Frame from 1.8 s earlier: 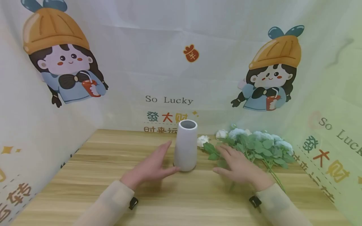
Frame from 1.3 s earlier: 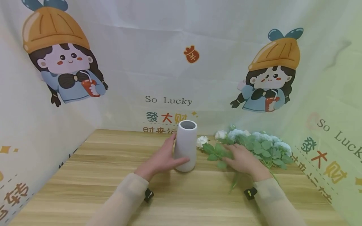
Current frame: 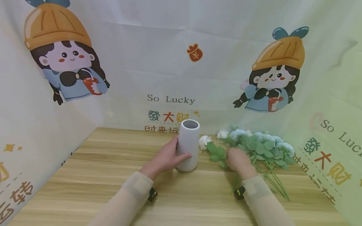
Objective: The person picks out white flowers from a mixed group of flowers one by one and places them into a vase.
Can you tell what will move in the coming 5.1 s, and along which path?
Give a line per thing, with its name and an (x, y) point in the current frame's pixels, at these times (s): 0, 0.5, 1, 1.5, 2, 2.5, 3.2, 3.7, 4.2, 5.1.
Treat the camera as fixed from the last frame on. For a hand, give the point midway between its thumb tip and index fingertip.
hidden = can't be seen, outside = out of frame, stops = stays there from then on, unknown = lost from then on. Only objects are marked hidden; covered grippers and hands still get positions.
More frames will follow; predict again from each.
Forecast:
white rose with leafy stem: (217, 152) (218, 152) (217, 135) (214, 124) (222, 113) (224, 104) (246, 98) (245, 101) (230, 100) (204, 99)
right hand: (222, 157) (224, 157) (222, 147) (215, 135) (218, 124) (217, 115) (222, 110) (217, 115) (208, 113) (193, 119)

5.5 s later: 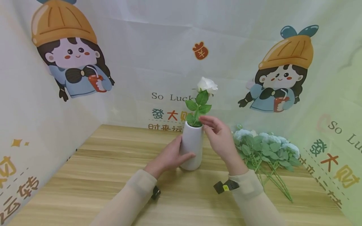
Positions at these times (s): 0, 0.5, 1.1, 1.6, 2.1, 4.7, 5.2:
bunch of pale blue flowers: (258, 146) (258, 146) (258, 146) (256, 143) (256, 142) hidden (261, 137)
right hand: (196, 121) (207, 124) (238, 142) (243, 155) (245, 156) unknown

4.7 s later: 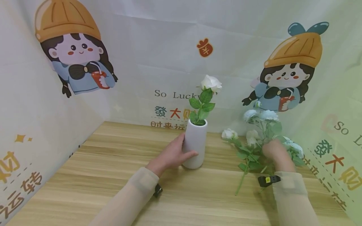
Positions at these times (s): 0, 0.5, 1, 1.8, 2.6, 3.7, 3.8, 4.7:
bunch of pale blue flowers: hidden (265, 137) (256, 135) (235, 128) (225, 131) (225, 147) stops

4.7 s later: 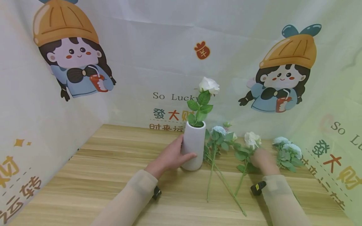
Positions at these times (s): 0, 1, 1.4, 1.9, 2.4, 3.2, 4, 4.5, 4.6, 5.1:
white rose with long leafy stem: hidden (248, 124) (247, 117) (252, 106) (258, 103) (258, 93) (286, 93) (246, 91) (238, 94) (208, 97)

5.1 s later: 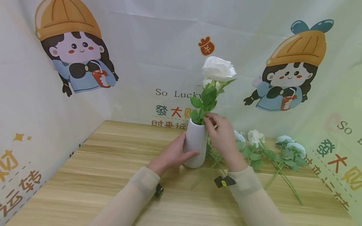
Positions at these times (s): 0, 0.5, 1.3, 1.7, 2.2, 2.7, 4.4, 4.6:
white rose with long leafy stem: (212, 94) (212, 95) (204, 107) stops
right hand: (199, 117) (198, 119) (199, 120) (204, 119) (217, 125) (232, 137) unknown

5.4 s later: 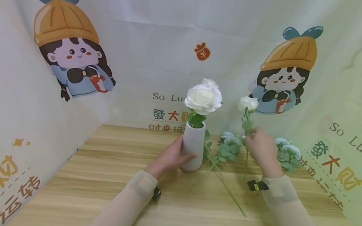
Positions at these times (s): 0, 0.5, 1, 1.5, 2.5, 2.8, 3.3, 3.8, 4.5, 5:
white rose with leafy stem: (247, 124) (252, 111) (258, 103) (258, 98) (255, 104) (241, 104) (224, 110) (217, 115) (212, 113) (205, 106)
right hand: (240, 132) (241, 120) (240, 114) (236, 109) (229, 109) (218, 111) (206, 117) (200, 122) (203, 118) (194, 121)

